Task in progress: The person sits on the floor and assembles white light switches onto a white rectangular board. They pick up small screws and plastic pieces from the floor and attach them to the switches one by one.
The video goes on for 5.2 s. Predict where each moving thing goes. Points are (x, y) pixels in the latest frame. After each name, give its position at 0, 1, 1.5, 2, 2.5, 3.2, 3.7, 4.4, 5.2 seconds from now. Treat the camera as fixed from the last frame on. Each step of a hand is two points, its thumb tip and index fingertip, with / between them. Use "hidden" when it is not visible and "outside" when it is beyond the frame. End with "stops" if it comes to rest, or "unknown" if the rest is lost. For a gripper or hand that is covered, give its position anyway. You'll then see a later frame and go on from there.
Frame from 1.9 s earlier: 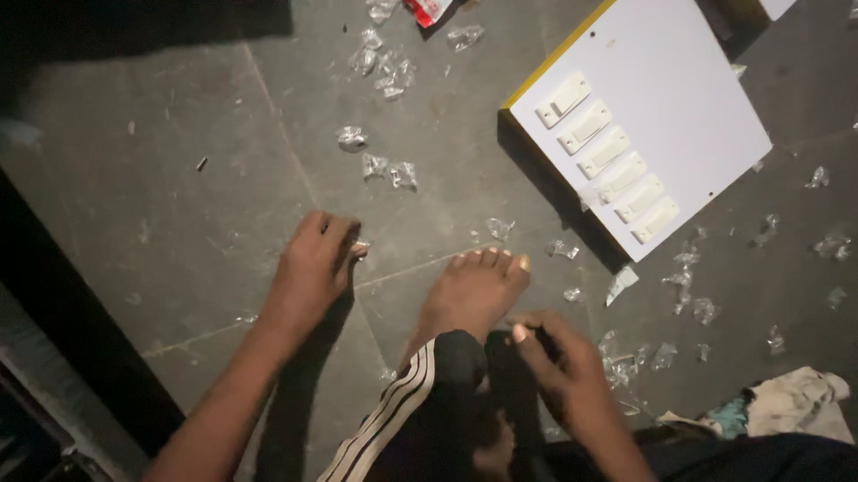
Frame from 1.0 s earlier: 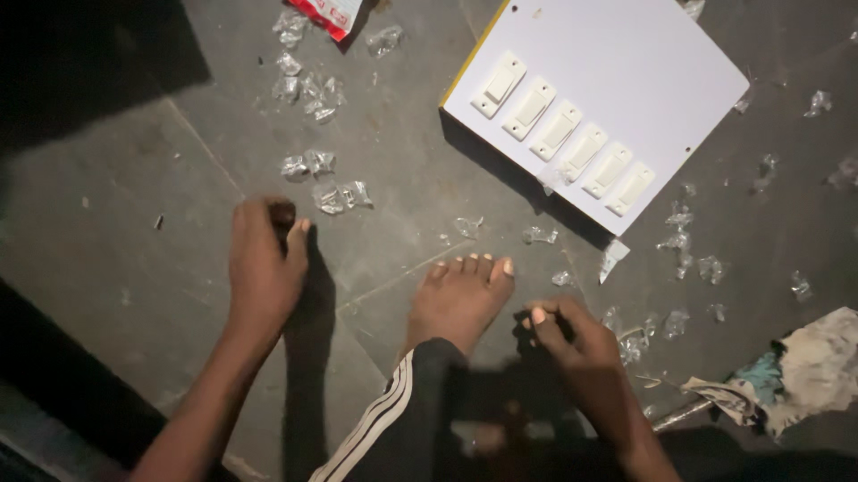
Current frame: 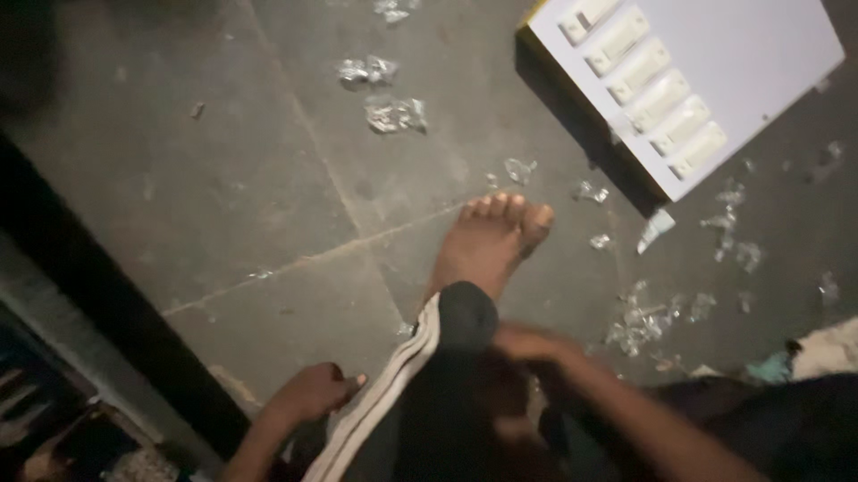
left hand: (367, 374)/(332, 403) (360, 161)/(312, 122) (415, 117)/(364, 55) (398, 117)/(391, 65) (506, 249)/(464, 234) (519, 200)/(494, 180) (558, 313)/(544, 287) (497, 248)/(487, 226) outside
right hand: (477, 314)/(463, 320) (516, 286)/(500, 292) (515, 288)/(501, 294) (514, 297)/(503, 301) (520, 311)/(509, 314) (614, 335)/(619, 330) (579, 343)/(591, 327) (552, 253)/(571, 241) (823, 198)/(812, 210)

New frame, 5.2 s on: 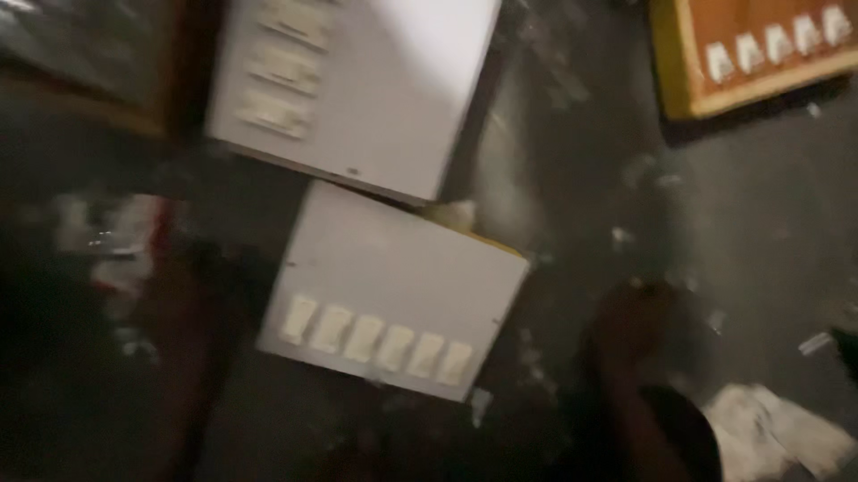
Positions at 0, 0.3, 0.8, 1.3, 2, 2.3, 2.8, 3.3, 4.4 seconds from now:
white six-switch board with yellow sides: (391, 291) (391, 291) (391, 291) (391, 291) (391, 291) (391, 291) (391, 291) (348, 310) (339, 441)
left hand: (283, 290)/(286, 287) (288, 206)/(291, 208) (266, 204)/(270, 209) (264, 203)/(269, 207) (151, 352)/(157, 323) (154, 475)/(129, 415) (181, 439)/(148, 395) (252, 368)/(198, 310) outside/(223, 449)
right hand: (669, 254)/(673, 262) (665, 279)/(670, 286) (666, 288)/(676, 293) (661, 281)/(671, 284) (538, 234)/(540, 234) (536, 250)/(529, 249) (544, 256)/(530, 252) (462, 367)/(447, 320) (470, 384)/(472, 363)

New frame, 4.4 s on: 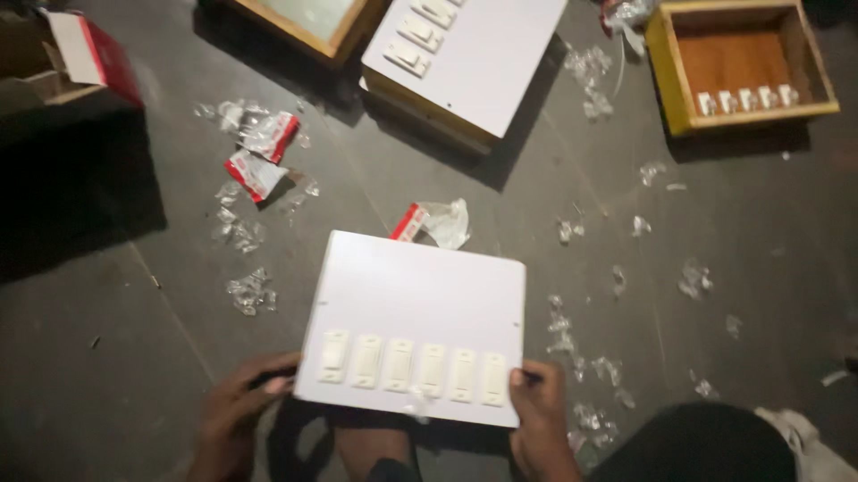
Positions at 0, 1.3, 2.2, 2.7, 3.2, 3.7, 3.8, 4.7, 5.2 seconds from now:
white six-switch board with yellow sides: (416, 328) (414, 203) stops
small clear plastic screw packet: hidden (281, 297) (420, 220) (429, 206) (440, 199) (445, 210) (446, 210) (443, 208) (456, 196)
left hand: (269, 375)/(292, 353) (281, 286)/(275, 280) (416, 214)/(407, 209) (432, 197)/(423, 190) (443, 204)/(441, 194) (448, 199)/(436, 210) (451, 202)/(440, 215) (443, 196)/(452, 205) (454, 190)/(457, 193)
right hand: (514, 371)/(516, 361) (514, 279)/(525, 262) (458, 237)/(458, 217) (447, 217)/(452, 218) (455, 204)/(455, 201) (457, 208)/(463, 206) (460, 206)/(467, 202) (545, 163)/(575, 123) (465, 180)/(466, 178)

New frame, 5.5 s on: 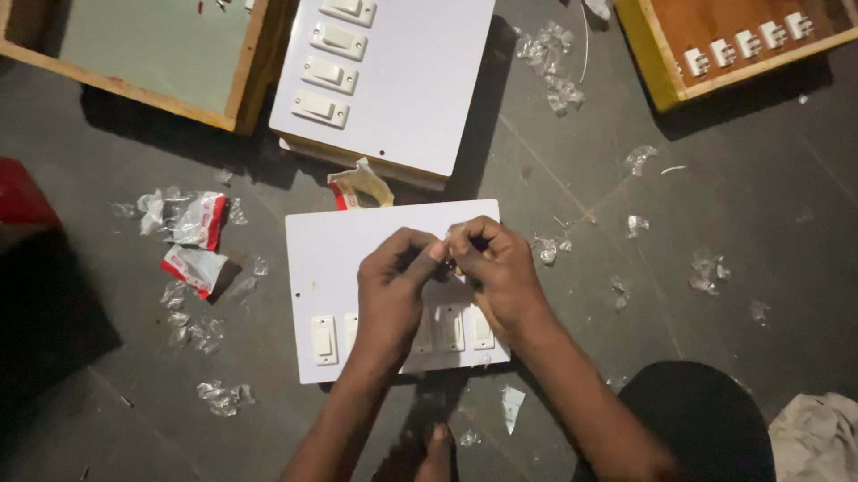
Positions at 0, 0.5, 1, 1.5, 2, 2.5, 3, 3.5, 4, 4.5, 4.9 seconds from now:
small clear plastic screw packet: (448, 245) (430, 253) (422, 277) (427, 276) (432, 277) (404, 280) (315, 261) stops
left hand: (440, 245)/(443, 252) (417, 234)/(423, 245) (415, 287)/(419, 280) (421, 275)/(429, 278) (420, 278)/(421, 285) (404, 274)/(405, 265) (315, 296)/(300, 278) (432, 305)/(441, 278) (436, 299)/(447, 284) (420, 283)/(434, 269) (428, 286)/(435, 276)
right hand: (451, 242)/(458, 246) (446, 281)/(448, 281) (452, 296)/(450, 269) (448, 289)/(455, 262) (462, 255)/(464, 247) (454, 243)/(459, 237) (488, 252)/(492, 230) (457, 301)/(459, 288) (465, 287)/(472, 270) (472, 303)/(454, 274) (477, 294)/(464, 275)

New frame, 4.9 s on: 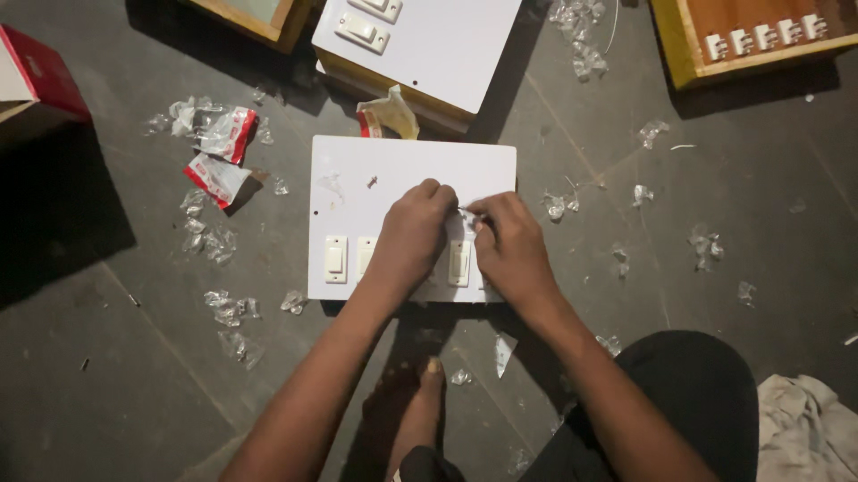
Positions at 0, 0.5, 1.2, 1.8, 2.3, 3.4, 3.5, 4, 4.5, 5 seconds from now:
small metal screw: (463, 210) (468, 213) (508, 225) hidden hidden hidden hidden hidden hidden hidden
small metal screw: (373, 181) (373, 181) (373, 181) (373, 181) hidden (458, 180) (452, 177) (457, 182) (459, 189) (462, 187)
left hand: (440, 213)/(449, 204) (446, 220)/(453, 207) (490, 273)/(491, 222) (493, 277)/(491, 224) (406, 190)/(396, 174) (444, 207)/(450, 188) (448, 201)/(451, 185) (448, 209)/(451, 189) (452, 216)/(451, 193) (450, 218)/(453, 192)
right hand: (485, 226)/(476, 207) (475, 220)/(476, 202) (513, 232)/(517, 223) (517, 257)/(506, 234) (525, 206)/(522, 193) (488, 198)/(476, 161) (475, 209)/(462, 170) (477, 223)/(472, 211) stops

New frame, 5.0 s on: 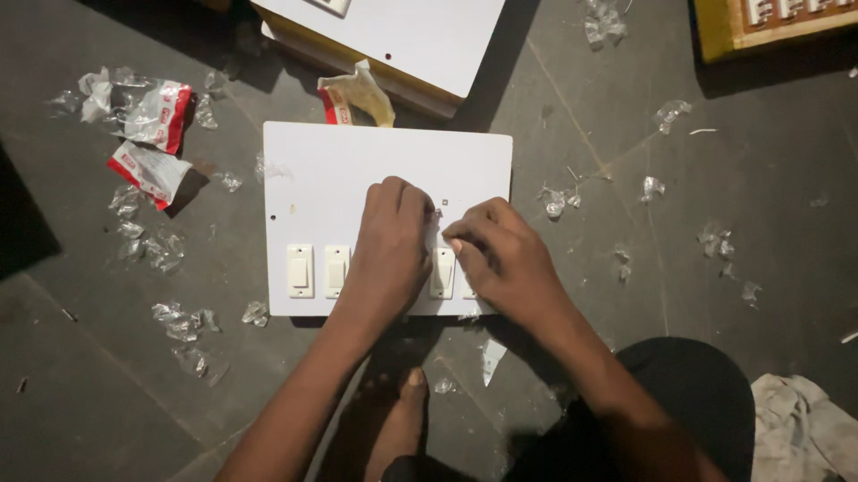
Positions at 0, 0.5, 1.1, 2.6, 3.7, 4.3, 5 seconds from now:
small metal screw: (437, 214) (437, 219) (437, 235) hidden hidden hidden hidden
small clear plastic screw packet: hidden hidden hidden (276, 301) (272, 321) (373, 291) (420, 273)
left hand: (423, 238)/(427, 210) (425, 237)/(427, 210) (426, 249)/(429, 228) (177, 353)/(172, 345) (250, 328)/(232, 314) (359, 318)/(342, 297) (412, 259)/(405, 265)
right hand: (456, 244)/(450, 229) (454, 243)/(452, 227) (449, 242)/(453, 219) (475, 286)/(461, 264) (456, 260)/(482, 244) (393, 317)/(390, 290) (434, 261)/(427, 254)

